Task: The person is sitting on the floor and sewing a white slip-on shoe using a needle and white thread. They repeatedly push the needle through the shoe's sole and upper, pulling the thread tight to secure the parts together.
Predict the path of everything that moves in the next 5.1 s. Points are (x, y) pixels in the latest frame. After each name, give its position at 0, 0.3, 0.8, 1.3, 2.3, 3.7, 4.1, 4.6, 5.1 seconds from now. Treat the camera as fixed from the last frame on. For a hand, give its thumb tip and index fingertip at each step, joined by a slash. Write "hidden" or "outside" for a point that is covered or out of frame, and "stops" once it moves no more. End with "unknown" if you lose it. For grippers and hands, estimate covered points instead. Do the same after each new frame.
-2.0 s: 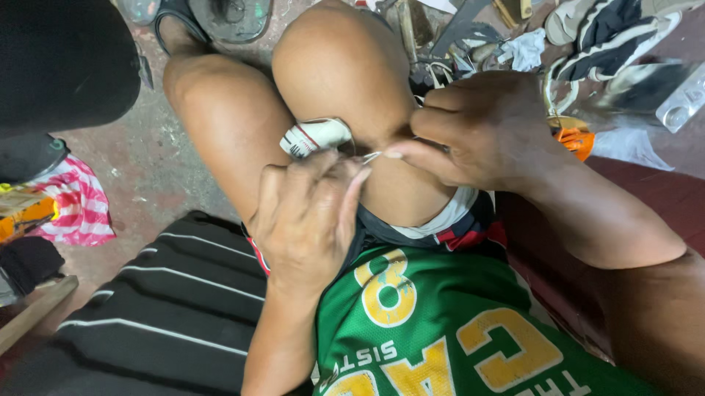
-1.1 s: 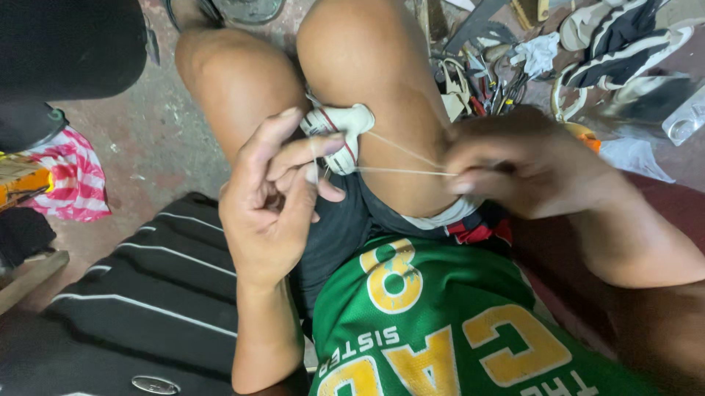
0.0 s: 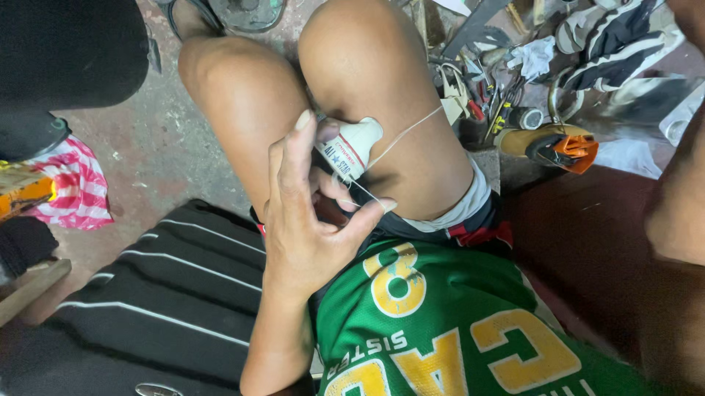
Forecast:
white canvas sneaker: (350, 145) (357, 145) (348, 150) (357, 145) (367, 152) (370, 138) (374, 138) (372, 138) (358, 138)
brass-handled stitching awl: hidden hidden (400, 170) (451, 198) hidden hidden hidden hidden hidden
white thread: (399, 137) (384, 147) (367, 185) (391, 184) (405, 142) (424, 143) (430, 148) (381, 161) (350, 165)
left hand: (386, 205)/(299, 112) (388, 208)/(295, 124) (384, 217)/(282, 119) (362, 199)/(311, 133) (402, 222)/(324, 117) (358, 159)/(340, 146) (346, 164)/(334, 158) (359, 170)/(343, 164) (314, 182)/(314, 175)
right hand: (611, 58)/(619, 42) (425, 183)/(421, 147) (385, 186)/(385, 178) (431, 216)/(431, 205) (509, 85)/(503, 74) (379, 177)/(380, 102) (385, 171)/(384, 102) (382, 168)/(374, 102) (366, 166)/(358, 118)

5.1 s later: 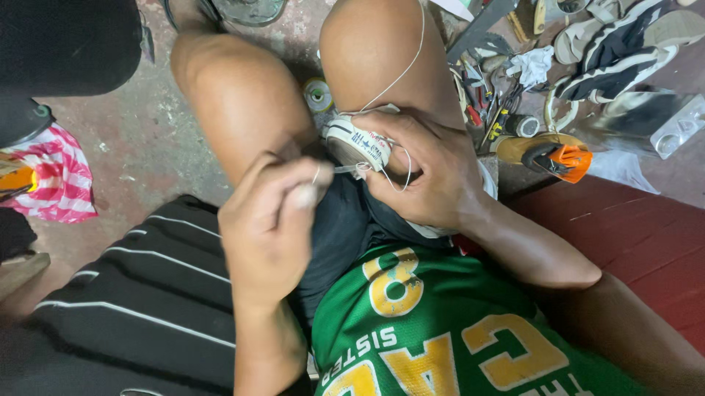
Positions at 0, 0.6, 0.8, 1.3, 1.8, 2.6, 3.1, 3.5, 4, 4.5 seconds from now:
white canvas sneaker: (358, 141) (351, 141) (353, 135) (353, 148) (340, 150) (355, 146) (355, 146) (358, 151) (356, 146) (358, 143)
brass-handled stitching awl: hidden (395, 159) (387, 160) (407, 177) (422, 170) (449, 157) (440, 119) (427, 148) (476, 123) (402, 162)
white thread: (350, 168) (295, 170) (295, 149) (318, 185) (288, 151) (385, 170) (382, 171) (382, 174) (393, 152) (404, 120)
left hand: (314, 185)/(313, 177) (222, 173)/(202, 199) (226, 170)/(196, 152) (339, 184)/(310, 187) (321, 171)/(302, 193) (332, 185)/(319, 173) (351, 182)/(318, 175) (355, 190)/(314, 190) (223, 154)/(211, 162) (360, 182)/(331, 166)
right hand: (364, 169)/(360, 121) (354, 168)/(351, 122) (350, 173)/(348, 119) (429, 197)/(397, 122) (361, 167)/(341, 163) (415, 166)/(416, 156) (426, 143)/(431, 168) (394, 157)/(408, 168) (483, 90)/(476, 115) (429, 170)/(402, 148)

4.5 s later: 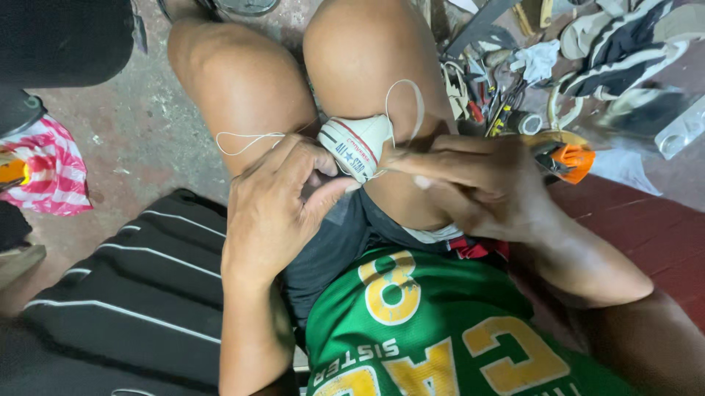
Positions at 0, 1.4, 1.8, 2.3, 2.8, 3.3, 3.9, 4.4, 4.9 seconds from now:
brass-handled stitching awl: (399, 165) hidden hidden hidden hidden (396, 142) (401, 131) (418, 127) (415, 146)
white thread: (402, 121) (390, 95) (390, 95) (390, 95) (390, 95) (390, 95) (390, 95) (390, 95) (350, 163)
left hand: (356, 185)/(326, 168) (361, 170)/(323, 155) (357, 175)/(320, 158) (355, 174)/(320, 160) (353, 175)/(319, 164) (366, 172)/(324, 161) (363, 168)/(323, 156) (344, 168)/(320, 150) (345, 165)/(332, 154)
right hand: (427, 173)/(399, 150) (409, 159)/(392, 155) (404, 157)/(381, 150) (385, 156)/(377, 150) (393, 149)/(380, 147) (405, 142)/(384, 141) (385, 147)/(398, 143) (390, 151)/(410, 149) (389, 159)/(392, 151)

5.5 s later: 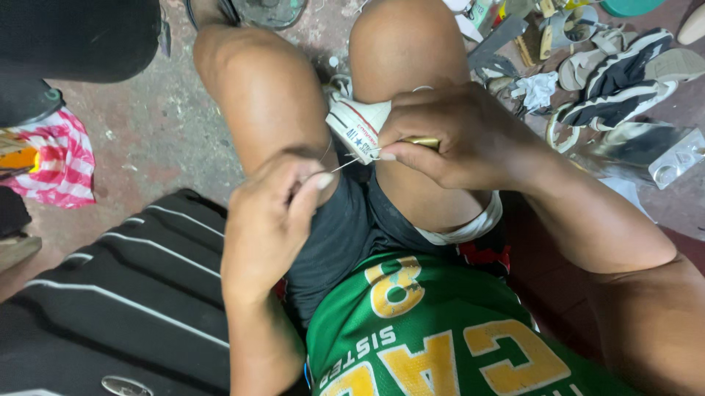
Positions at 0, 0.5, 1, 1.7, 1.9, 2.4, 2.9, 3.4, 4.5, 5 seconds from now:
brass-handled stitching awl: (414, 142) (399, 146) (402, 138) (384, 138) (396, 133) (451, 113) (432, 136) hidden hidden hidden
white thread: (344, 165) (348, 169) (359, 156) (382, 132) (388, 129) (398, 129) (386, 137) (365, 147) (393, 100) (377, 181)
left hand: (319, 178)/(314, 172) (317, 164)/(325, 158) (340, 162)/(337, 154) (338, 154)/(323, 142) (337, 148)/(325, 138) (374, 159)/(341, 111) (386, 166)/(365, 138) (322, 159)/(312, 151) (391, 191)/(296, 90) (348, 194)/(314, 127)
right hand: (388, 156)/(389, 146) (389, 156)/(391, 144) (383, 149)/(388, 137) (379, 147)/(402, 127) (382, 150)/(422, 122) (432, 115)/(491, 96) (403, 154)/(452, 126) (383, 153)/(377, 102) unknown

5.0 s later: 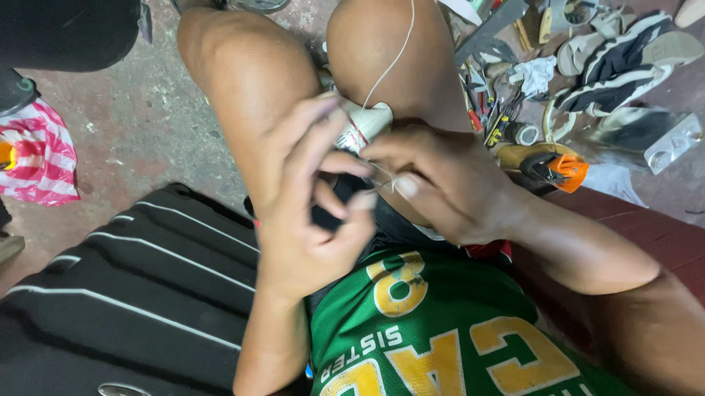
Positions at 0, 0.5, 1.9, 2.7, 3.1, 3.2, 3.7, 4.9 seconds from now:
white canvas sneaker: (361, 124) (354, 119) (360, 113) (359, 122) (349, 133) (350, 132) (364, 122) (364, 122)
brass-handled stitching awl: hidden hidden (389, 132) (410, 149) (365, 115) (366, 115) (422, 121) (540, 60)
white thread: (381, 176) (408, 142) (303, 162) (337, 157) (321, 172) (323, 174) (327, 155) (314, 143)
left hand: (355, 192)/(321, 120) (349, 153)/(335, 133) (241, 171)/(213, 212) (342, 154)/(320, 159) (333, 161)/(312, 184) (328, 156)/(312, 176) (300, 166)/(296, 167) (192, 135)/(173, 138)
right hand: (400, 176)/(377, 141) (366, 164)/(364, 97) (357, 145)/(348, 100) (425, 164)/(392, 90) (372, 153)/(354, 98) (366, 156)/(364, 106) (393, 140)/(412, 106) (498, 103)/(486, 89)

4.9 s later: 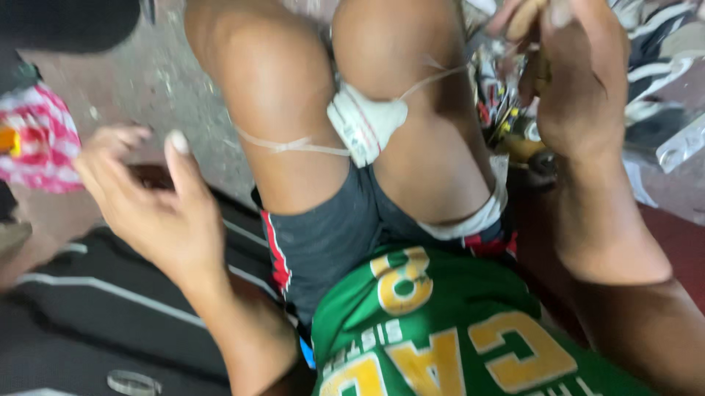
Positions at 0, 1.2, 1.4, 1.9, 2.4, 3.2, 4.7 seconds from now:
white canvas sneaker: (365, 124) (361, 127) (359, 126) (365, 130) (374, 136) (368, 137) (334, 139)
brass-handled stitching awl: (538, 68) hidden hidden (420, 133) (444, 138) (435, 132) (367, 160)
white thread: (314, 148) (390, 59) (390, 59) (390, 59) (390, 59) (390, 59) (342, 154)
left hand: (193, 144)/(174, 147) (362, 164)/(330, 142) (359, 161)/(326, 139) (354, 180)/(323, 149) (362, 184)/(317, 149) (353, 180)/(308, 153) (297, 172)/(297, 158)
right hand: (496, 110)/(484, 97) (415, 165)/(385, 148) (406, 162)/(394, 161) (416, 142)/(389, 134) (427, 146)/(407, 141) (417, 140)/(411, 138) (365, 162)/(357, 153)

